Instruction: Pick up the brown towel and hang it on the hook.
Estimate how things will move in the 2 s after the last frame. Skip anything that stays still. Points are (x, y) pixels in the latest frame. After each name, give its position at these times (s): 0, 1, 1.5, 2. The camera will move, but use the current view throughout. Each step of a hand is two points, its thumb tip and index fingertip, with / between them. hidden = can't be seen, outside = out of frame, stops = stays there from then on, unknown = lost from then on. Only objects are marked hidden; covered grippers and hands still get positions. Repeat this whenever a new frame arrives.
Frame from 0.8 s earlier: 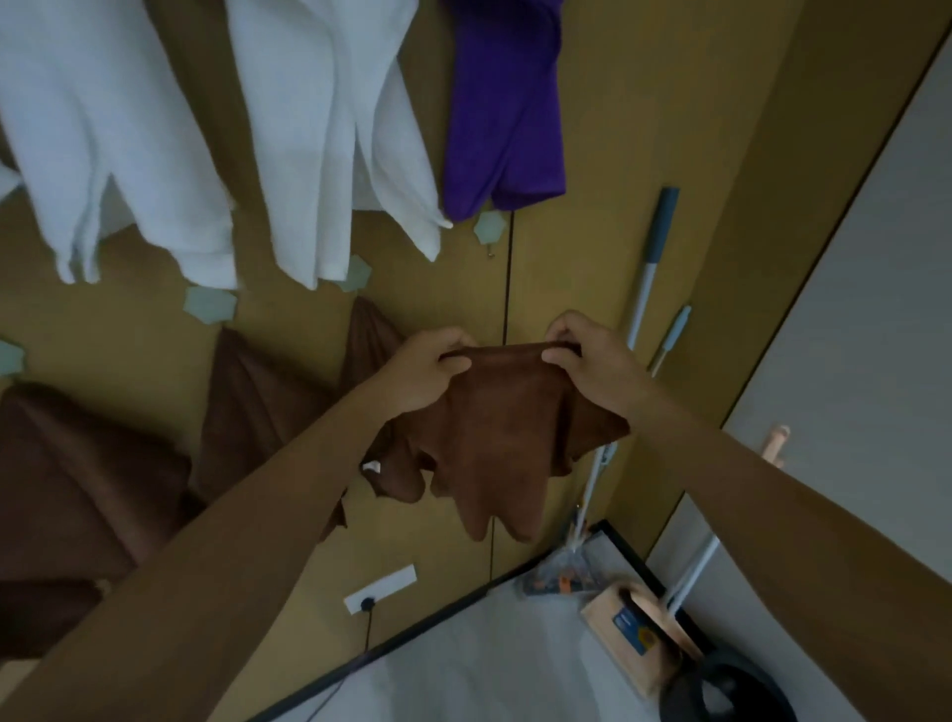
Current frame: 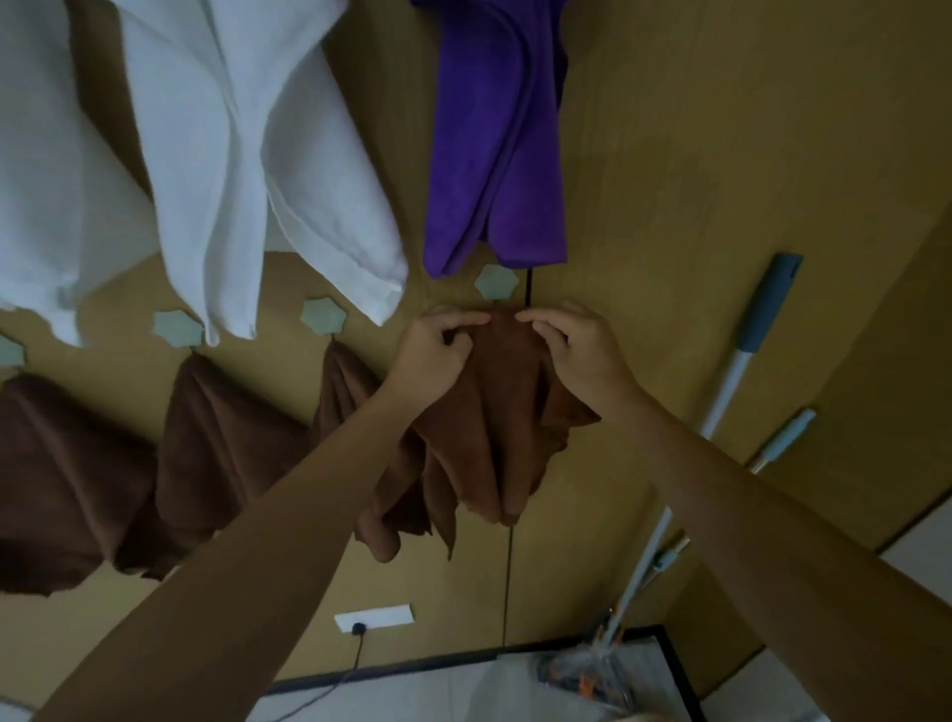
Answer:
brown towel: (500, 409) (501, 419) (511, 430) (507, 425)
left hand: (457, 335)/(486, 314) (491, 356)/(477, 342) (514, 370)/(501, 357) (498, 396)/(455, 359)
right hand: (543, 321)/(523, 313) (512, 342)/(515, 318) (518, 344)/(523, 360) (519, 372)/(542, 337)

